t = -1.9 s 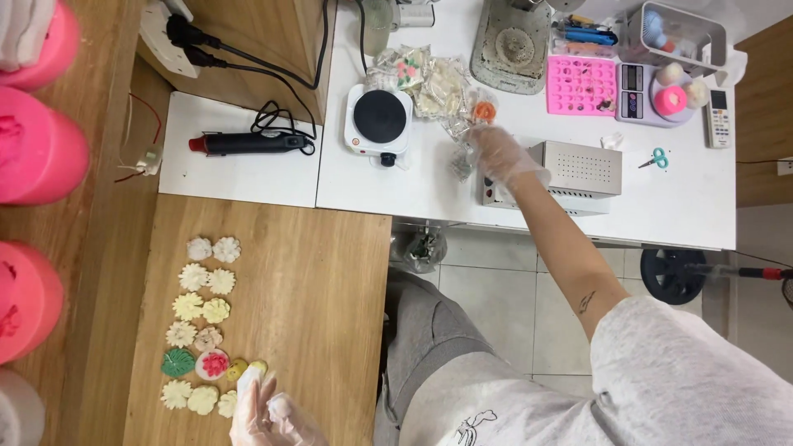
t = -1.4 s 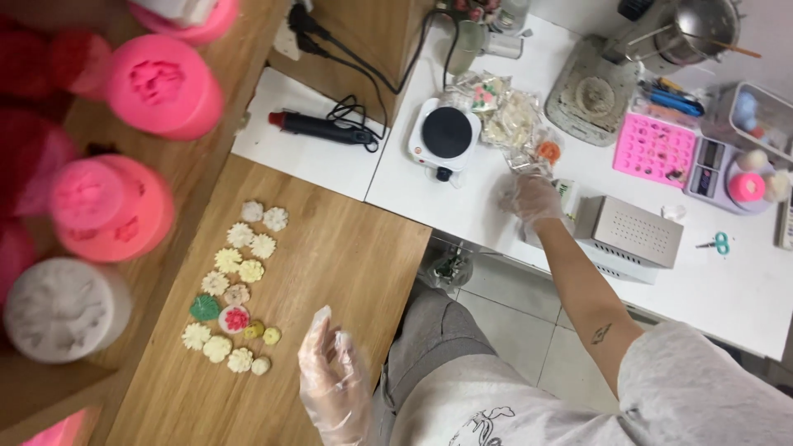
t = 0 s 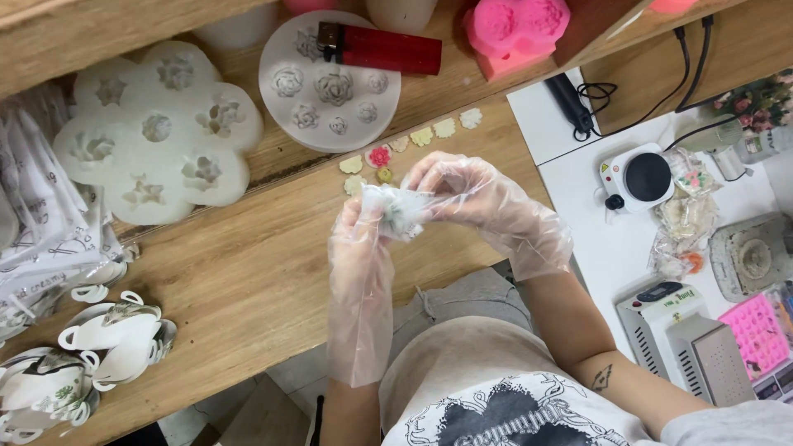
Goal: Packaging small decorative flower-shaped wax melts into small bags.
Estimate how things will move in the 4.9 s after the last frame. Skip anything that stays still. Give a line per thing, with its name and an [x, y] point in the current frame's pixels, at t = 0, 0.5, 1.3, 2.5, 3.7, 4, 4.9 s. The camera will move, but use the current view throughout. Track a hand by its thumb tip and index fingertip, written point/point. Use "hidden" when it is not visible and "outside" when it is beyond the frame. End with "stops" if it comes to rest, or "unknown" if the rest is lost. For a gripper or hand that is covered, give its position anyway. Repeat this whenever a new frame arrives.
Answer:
small printed plastic bag: [396, 211] [373, 231] [399, 217] [415, 221] [398, 239] [412, 254] [398, 256]
pale blue flower wax melt: [399, 216] [372, 227] hidden [424, 237] hidden hidden hidden
left hand: [372, 202]/[380, 191] [338, 213]/[341, 206] [390, 233]/[390, 206] [402, 236]/[400, 216] [374, 301]/[358, 284] [395, 295]/[369, 276] [378, 276]/[373, 255]
right hand: [422, 216]/[420, 200] [412, 177]/[418, 175] [416, 199]/[417, 199] [460, 186]/[434, 158] [450, 236]/[454, 201] [454, 274]/[433, 213] [425, 256]/[414, 192]

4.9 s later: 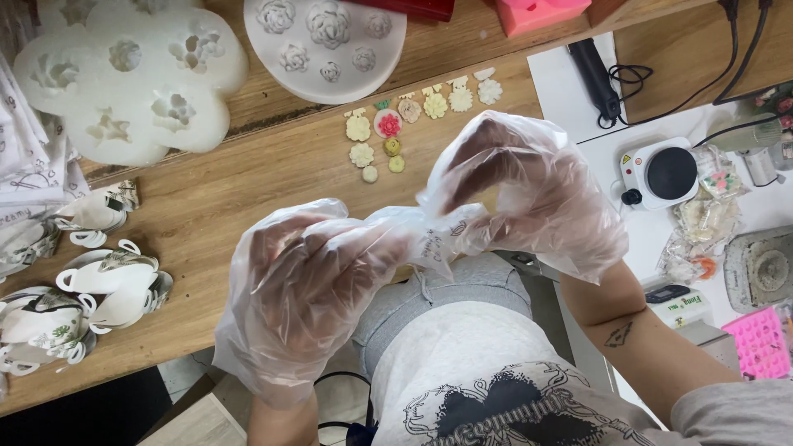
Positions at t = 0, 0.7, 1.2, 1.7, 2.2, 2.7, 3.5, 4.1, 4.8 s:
small printed plastic bag: [425, 238] [412, 247] [425, 246] [422, 271] [399, 214] [402, 219] [390, 218] [393, 211] [377, 223]
left hand: [399, 258]/[398, 234] [411, 255]/[389, 236] [415, 276]/[410, 268] [321, 225]/[400, 172] [410, 241]/[330, 162] [418, 231]/[321, 229] [394, 240]/[347, 197] [399, 227]/[357, 202] [390, 238]/[348, 175]
right hand: [452, 239]/[447, 168] [436, 246]/[438, 218] [453, 232]/[444, 187] [458, 207]/[463, 204] [496, 148]/[494, 140] [433, 233]/[487, 163] [503, 155]/[528, 123] [434, 189]/[446, 188] [449, 230]/[425, 174]

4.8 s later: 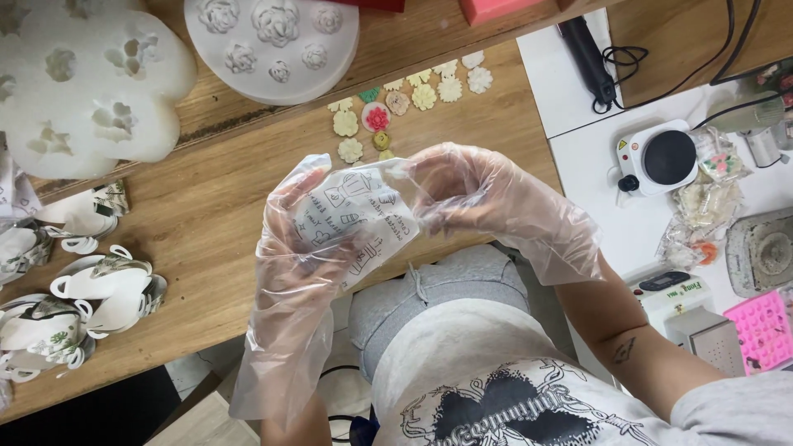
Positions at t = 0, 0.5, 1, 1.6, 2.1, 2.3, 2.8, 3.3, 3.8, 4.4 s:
small printed plastic bag: [357, 218] [372, 218] [405, 223] [457, 244] [447, 198] [419, 214] [384, 191] [387, 210] [376, 234] [318, 237]
pale blue flower wax melt: hidden hidden hidden hidden hidden hidden [334, 214] [365, 233] [366, 244] [371, 216]
left hand: [370, 234]/[325, 170] [381, 240]/[342, 181] [412, 214]/[378, 161] [437, 212]/[441, 187] [345, 177]/[402, 175] [352, 168]/[423, 156] [367, 200]/[303, 135] [377, 229]/[327, 167] [342, 236]/[349, 232] [295, 249]/[304, 252]
right hand: [432, 222]/[406, 166] [422, 168]/[414, 133] [445, 190]/[442, 154] [459, 213]/[451, 188] [463, 193]/[462, 182] [459, 250]/[442, 230] [433, 230]/[436, 186] [406, 228]/[396, 222] [389, 247]/[382, 236] [396, 221]/[396, 220]

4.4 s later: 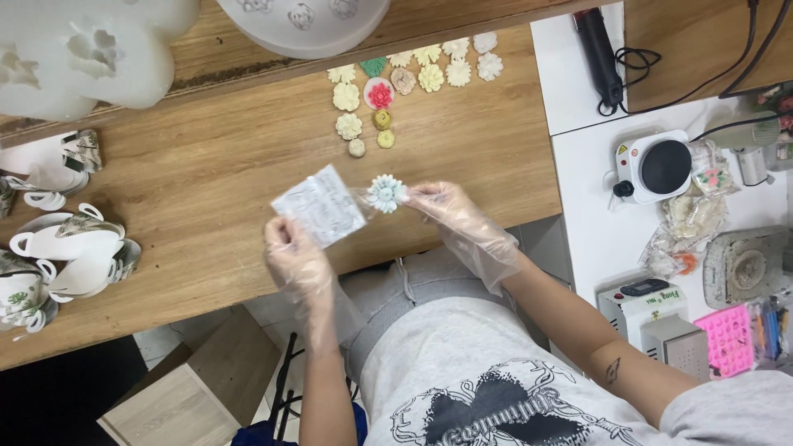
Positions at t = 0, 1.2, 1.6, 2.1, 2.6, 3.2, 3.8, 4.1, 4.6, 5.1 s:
small printed plastic bag: [318, 208] [329, 202] [349, 187] [388, 229] [391, 224] [385, 212] [382, 243] [363, 224] [368, 213] [368, 213]
pale blue flower wax melt: [385, 193] [400, 173] [397, 167] stops
left hand: [293, 219]/[301, 223] [299, 213]/[309, 215] [332, 212]/[330, 209] [360, 222]/[346, 187] [362, 224]/[356, 202] [356, 220]/[355, 218] [350, 232]/[350, 237] [325, 217]/[315, 226] [373, 240]/[357, 204] [352, 247]/[323, 221]
right hand: [403, 201]/[401, 200] [395, 163]/[408, 145] [371, 182]/[373, 156] [392, 206]/[371, 158] [415, 208]/[392, 180] [398, 216]/[387, 193] [386, 224]/[389, 221] [368, 216]/[371, 216] [392, 107]/[392, 90] [389, 64]/[382, 51]

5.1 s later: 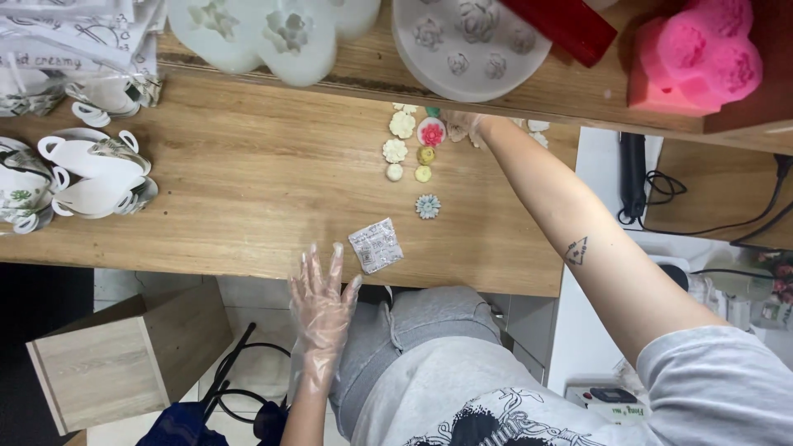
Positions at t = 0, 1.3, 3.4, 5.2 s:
green wax melt: [432, 111] [488, 205] [433, 207] [433, 207]
left hand: [359, 278]/[339, 245] [440, 212]/[455, 188] [369, 266]/[344, 242] unknown
right hand: [441, 110]/[438, 95] [481, 223]/[502, 192] [504, 86]/[497, 79] [735, 417]/[742, 407]

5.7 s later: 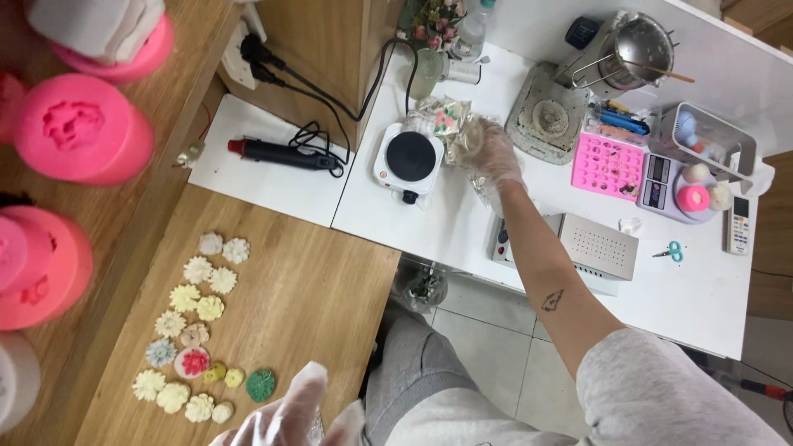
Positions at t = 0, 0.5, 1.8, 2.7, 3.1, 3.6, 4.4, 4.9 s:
printed bag with cream wax melt: [468, 140] [491, 114] outside outside outside outside outside outside
right hand: [463, 148]/[479, 120] [493, 120]/[498, 116] outside outside outside outside outside outside

